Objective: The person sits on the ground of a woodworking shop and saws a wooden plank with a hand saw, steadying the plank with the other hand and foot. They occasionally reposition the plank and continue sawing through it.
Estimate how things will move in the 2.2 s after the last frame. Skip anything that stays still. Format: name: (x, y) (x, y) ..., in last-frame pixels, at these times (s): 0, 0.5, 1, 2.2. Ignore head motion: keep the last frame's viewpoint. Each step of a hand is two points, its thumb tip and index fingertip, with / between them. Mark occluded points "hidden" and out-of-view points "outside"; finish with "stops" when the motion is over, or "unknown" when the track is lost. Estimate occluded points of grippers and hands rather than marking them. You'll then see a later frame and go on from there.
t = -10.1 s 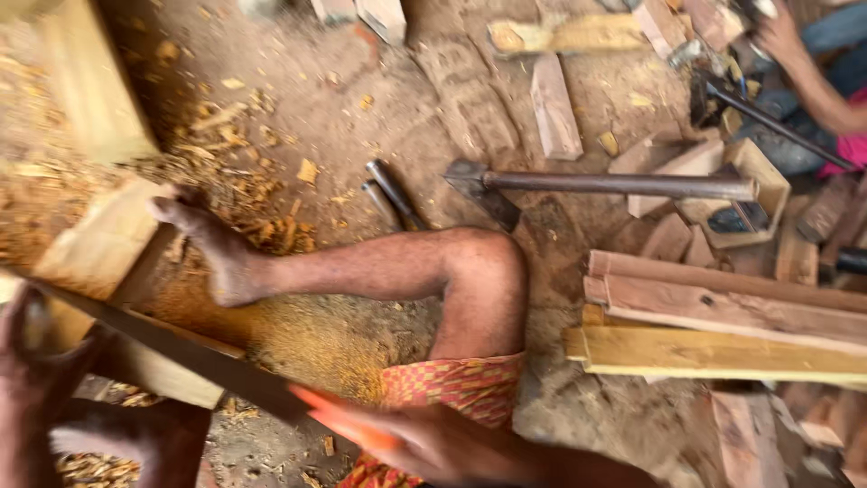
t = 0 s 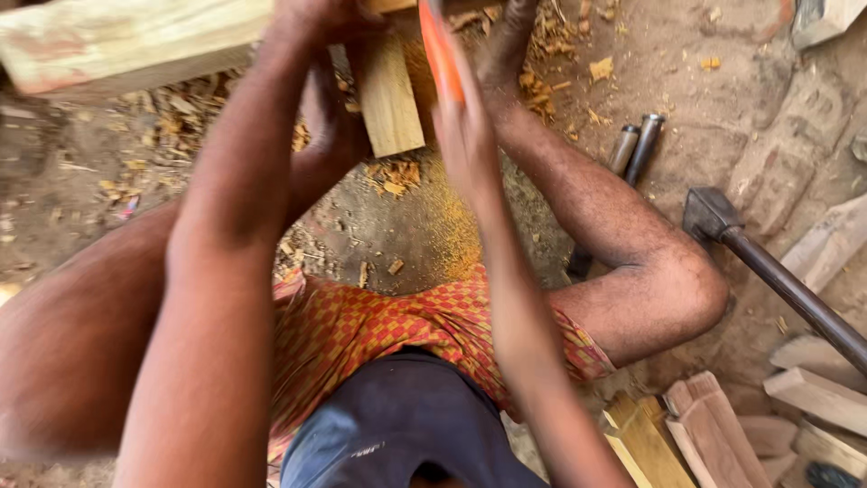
hand saw with orange handle: (431, 20) outside (466, 145) (471, 195)
right hand: (445, 78)/(447, 28) (439, 63)/(444, 16) (506, 275)/(516, 225) (466, 12)/outside

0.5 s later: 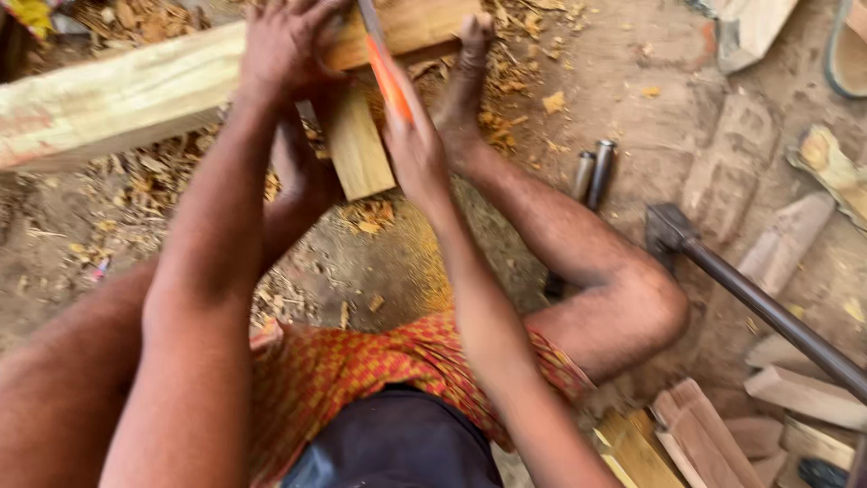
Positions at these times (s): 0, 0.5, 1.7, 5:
hand saw with orange handle: (371, 24) (431, 187) (441, 232) (436, 229)
left hand: (346, 76)/outside (346, 85)/outside (344, 93)/outside unknown
right hand: (400, 112)/(401, 70) (480, 307)/(484, 258) (421, 66)/(479, 10) (436, 59)/(443, 3)

